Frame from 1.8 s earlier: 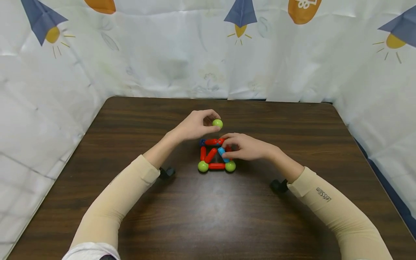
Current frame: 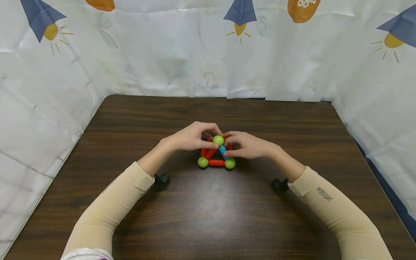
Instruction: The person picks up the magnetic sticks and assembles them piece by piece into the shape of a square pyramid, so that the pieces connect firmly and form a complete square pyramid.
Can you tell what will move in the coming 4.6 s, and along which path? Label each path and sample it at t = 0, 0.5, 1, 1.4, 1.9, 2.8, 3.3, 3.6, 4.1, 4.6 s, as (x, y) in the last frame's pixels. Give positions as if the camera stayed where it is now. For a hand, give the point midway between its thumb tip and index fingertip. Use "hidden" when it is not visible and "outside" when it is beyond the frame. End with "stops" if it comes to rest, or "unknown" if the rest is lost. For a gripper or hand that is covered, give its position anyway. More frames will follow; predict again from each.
right hand: (219, 155) (219, 156) (218, 153) (219, 150) (218, 149) stops

